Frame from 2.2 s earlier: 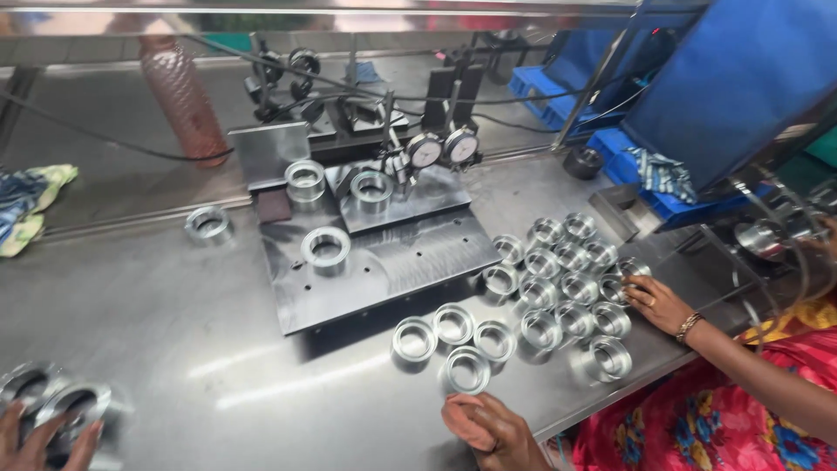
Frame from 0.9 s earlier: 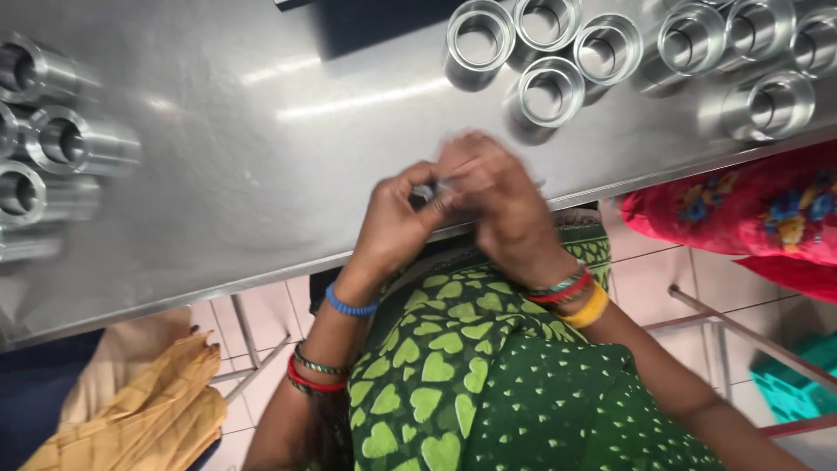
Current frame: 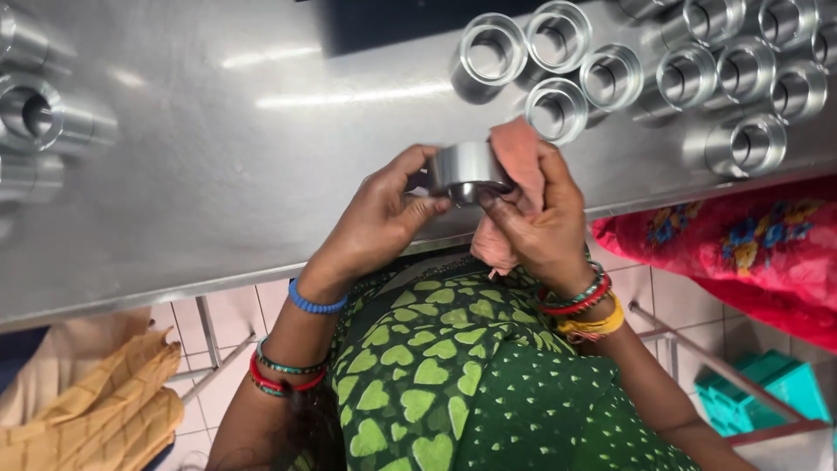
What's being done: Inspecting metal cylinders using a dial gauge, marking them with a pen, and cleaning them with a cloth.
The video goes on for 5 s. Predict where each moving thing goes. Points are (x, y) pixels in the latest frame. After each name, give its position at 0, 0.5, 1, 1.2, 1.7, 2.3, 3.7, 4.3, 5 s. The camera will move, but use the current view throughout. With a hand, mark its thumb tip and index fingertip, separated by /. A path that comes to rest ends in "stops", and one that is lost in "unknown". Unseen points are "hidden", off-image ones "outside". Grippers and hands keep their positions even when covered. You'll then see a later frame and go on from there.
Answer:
salmon-pink cloth: (515, 177) (563, 182) (603, 160) (573, 166) (469, 209) (513, 170) (444, 167) (489, 225) (513, 178)
steel cylinder ring: (466, 171) (376, 181) (216, 150) stops
steel cylinder ring: (556, 111) (556, 111) (555, 117) (467, 160) (475, 192) (456, 163) (282, 168) stops
steel cylinder ring: (492, 51) (492, 51) (492, 51) (492, 51) (492, 51) (492, 51) (433, 198) (493, 190) (420, 137)
left hand: (453, 213)/(455, 175) (353, 164)/(367, 141) (522, 172)/(537, 152) (469, 204)/(465, 184) (464, 246)/(463, 219) (444, 200)/(446, 146) (455, 217)/(452, 201) (485, 241)/(481, 216) (388, 127)/(403, 94)
right hand: (486, 195)/(504, 141) (538, 182)/(554, 148) (602, 148)/(610, 114) (563, 161)/(575, 133) (469, 201)/(450, 158) (484, 192)/(497, 139) (438, 197)/(438, 160) (485, 204)/(461, 161) (494, 192)/(512, 139)

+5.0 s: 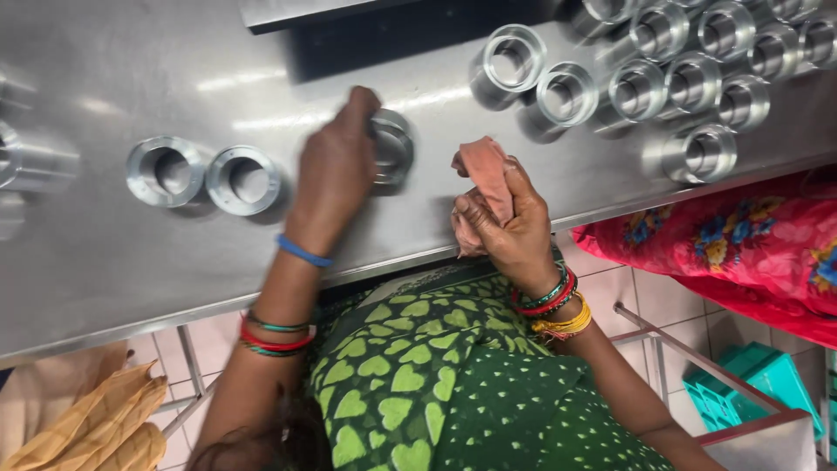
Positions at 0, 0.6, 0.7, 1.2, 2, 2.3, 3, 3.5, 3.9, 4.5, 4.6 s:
salmon-pink cloth: (481, 186) (625, 173) (622, 176) (438, 184) (506, 176) (500, 177) (560, 176) (477, 166) (481, 176) (496, 182) (495, 179)
steel cylinder ring: (385, 148) (271, 122) stops
steel cylinder ring: (566, 94) (570, 108) (534, 143) (440, 201) (450, 165) (440, 152) (320, 177) stops
steel cylinder ring: (513, 59) (513, 59) (513, 59) (513, 59) (513, 59) (513, 59) (506, 84) (471, 199) (469, 210) (440, 159) (437, 149)
left hand: (359, 139)/(372, 107) (535, 159)/(560, 127) (511, 175)/(521, 162) (436, 246)/(435, 219) (437, 191)/(446, 118) (421, 153)/(425, 102) (484, 138)/(499, 113) (460, 241)/(459, 212) (471, 245)/(467, 227) (426, 164)/(415, 101) (419, 142)/(408, 93)
right hand: (463, 199)/(479, 147) (601, 170)/(620, 151) (598, 173)/(615, 151) (438, 203)/(423, 163) (469, 203)/(491, 141) (476, 196)/(492, 152) (542, 176)/(554, 141) (470, 208)/(460, 161) (478, 217)/(460, 167) (466, 202)/(480, 162) (469, 198)/(483, 160)

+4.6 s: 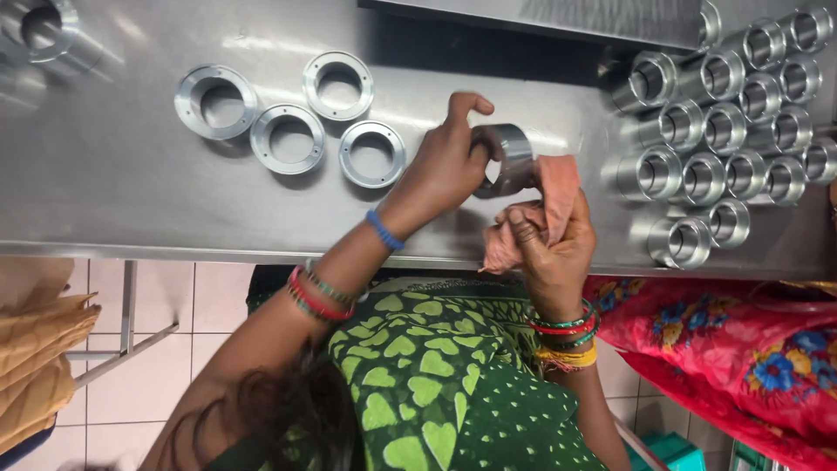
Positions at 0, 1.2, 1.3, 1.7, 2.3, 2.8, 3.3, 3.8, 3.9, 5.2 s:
salmon-pink cloth: (544, 203) (439, 219) (433, 221) (405, 222) (396, 226) (389, 222) (394, 215) (413, 190) (402, 225) (431, 180)
steel cylinder ring: (216, 102) (216, 102) (216, 102) (216, 102) (221, 132) (24, 175) outside hidden hidden hidden
steel cylinder ring: (288, 139) (288, 139) (288, 139) (288, 139) (245, 171) (71, 199) hidden hidden hidden hidden
steel cylinder ring: (337, 86) (337, 86) (337, 86) (337, 86) (290, 130) (58, 129) outside hidden hidden outside
steel cylinder ring: (373, 154) (373, 154) (373, 154) (373, 154) (310, 198) (138, 169) (81, 116) (84, 114) (82, 104) (111, 18)
steel cylinder ring: (502, 160) (207, 248) (207, 248) (207, 248) (170, 244) (142, 241) (81, 195) hidden hidden hidden
left hand: (479, 150)/(483, 102) (37, 167)/(28, 125) (9, 171)/(5, 133) (5, 191)/outside (293, 193)/(277, 135) (119, 158)/(70, 136) (69, 95)/(4, 81) (123, 171)/(107, 153) (132, 166)/(116, 151) (602, 17)/(627, 2)
right hand: (515, 214)/(536, 183) (461, 221)/(462, 202) (457, 220)/(458, 201) (436, 223)/(435, 205) (432, 238)/(425, 209) (426, 233)/(421, 213) (419, 243)/(415, 205) (354, 238)/(356, 177) (373, 233)/(377, 174) outside

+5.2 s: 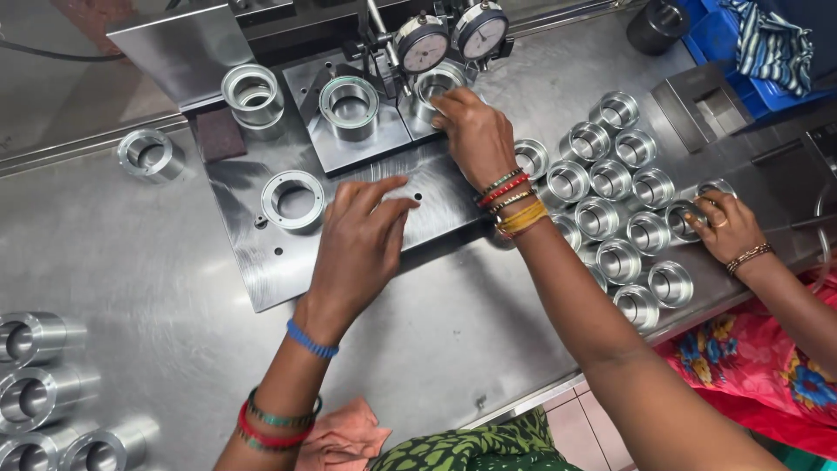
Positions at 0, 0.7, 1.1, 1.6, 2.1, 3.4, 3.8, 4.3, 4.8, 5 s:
steel cylinder ring: (438, 89) (440, 261) (440, 351) (329, 420) stops
steel cylinder ring: (634, 307) (593, 336) (521, 346) (437, 153) (419, 60) (320, 363) stops
steel cylinder ring: (527, 294) (527, 294) (527, 294) (527, 294) hidden (427, 84) (422, 71) (445, 360) (354, 363) (354, 363)
steel cylinder ring: (493, 211) (493, 211) (493, 211) (493, 211) (493, 211) (493, 211) (493, 211) (499, 293) (437, 129) (433, 97)
left hand: (405, 219)/(414, 205) (441, 167)/(441, 148) (427, 358)/(433, 344) (414, 321)/(389, 333) (429, 155)/(430, 105) (390, 240)/(371, 252) (422, 118)/(435, 76) (427, 359)/(433, 348) (380, 384)/(376, 357) (367, 356)/(366, 335)
right hand: (438, 119)/(433, 103) (589, 335)/(595, 320) (511, 365)/(518, 346) (451, 170)/(446, 156) (436, 98)/(427, 72) (437, 111)/(421, 93) (495, 197)/(503, 180) (502, 316)/(502, 297) (439, 157)/(441, 141) (440, 129)/(427, 110)

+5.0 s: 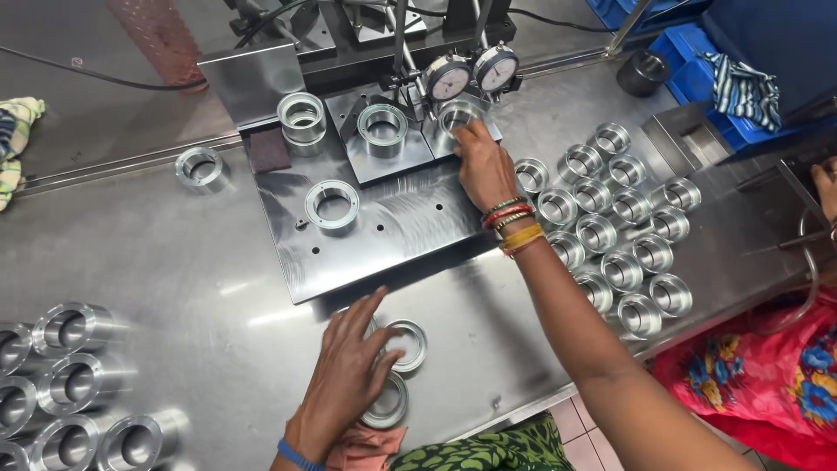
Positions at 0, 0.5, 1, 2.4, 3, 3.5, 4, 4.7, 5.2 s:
steel cylinder ring: (460, 122) (460, 95) (477, 330) (442, 359) stops
steel cylinder ring: (592, 293) (573, 269) (553, 245) (496, 293) (403, 278) stops
steel cylinder ring: (564, 250) (564, 250) (564, 250) (551, 263) (451, 112) (449, 93) (493, 286) (434, 306) (434, 306)
steel cylinder ring: hidden hidden hidden hidden hidden hidden (544, 276) (447, 108) (444, 94)
steel cylinder ring: (556, 208) (556, 208) (556, 208) (556, 208) (556, 208) (556, 208) (556, 208) (556, 208) (546, 182)
left hand: (402, 356)/(400, 335) (447, 139)/(460, 103) (457, 350)/(462, 348) (475, 321)/(477, 304) (442, 267)/(411, 284) (455, 141)/(460, 99) (473, 311)/(481, 297) (425, 236)/(410, 241) (453, 132)/(452, 108)
right hand: (467, 149)/(455, 132) (551, 255)/(564, 232) (546, 266)/(545, 259) (550, 277)/(554, 268) (461, 140)/(444, 121) (528, 203)/(520, 172) (542, 292)/(547, 280) (452, 132)/(442, 117) (538, 202)/(538, 181)

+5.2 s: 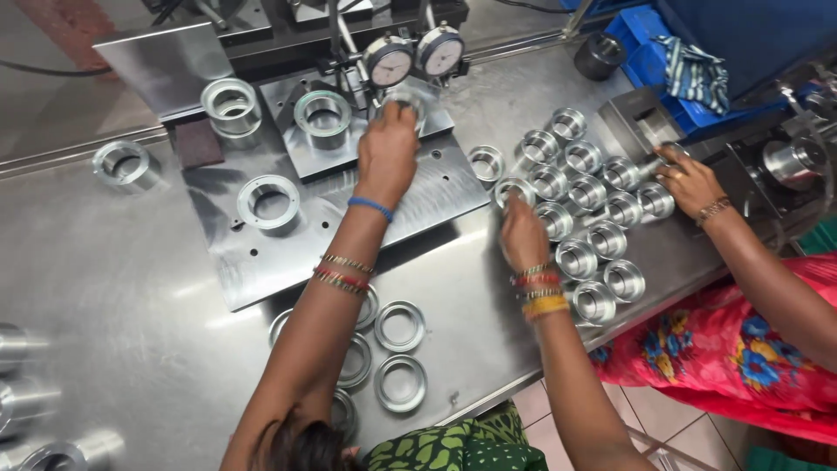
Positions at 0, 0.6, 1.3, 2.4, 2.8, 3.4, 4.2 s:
steel cylinder ring: (403, 107) (412, 293) (395, 304) stops
steel cylinder ring: (513, 196) (502, 209) (406, 100) (452, 385) stops
steel cylinder ring: (575, 259) (575, 259) (575, 259) (452, 164) (404, 108) (485, 293) (433, 330)
steel cylinder ring: (553, 221) (553, 221) (553, 221) (553, 221) (553, 221) (532, 284) (405, 115)
left hand: (415, 146)/(412, 121) (431, 319)/(398, 318) (409, 159)/(402, 121) (472, 377)/(427, 370) (402, 194)/(394, 158) (474, 315)/(473, 294) (405, 210)/(402, 198)
right hand: (507, 214)/(506, 192) (503, 230)/(505, 215) (420, 135)/(416, 120) (460, 186)/(456, 174) (406, 131)/(402, 117) (523, 298)/(531, 282) (408, 134)/(400, 120)

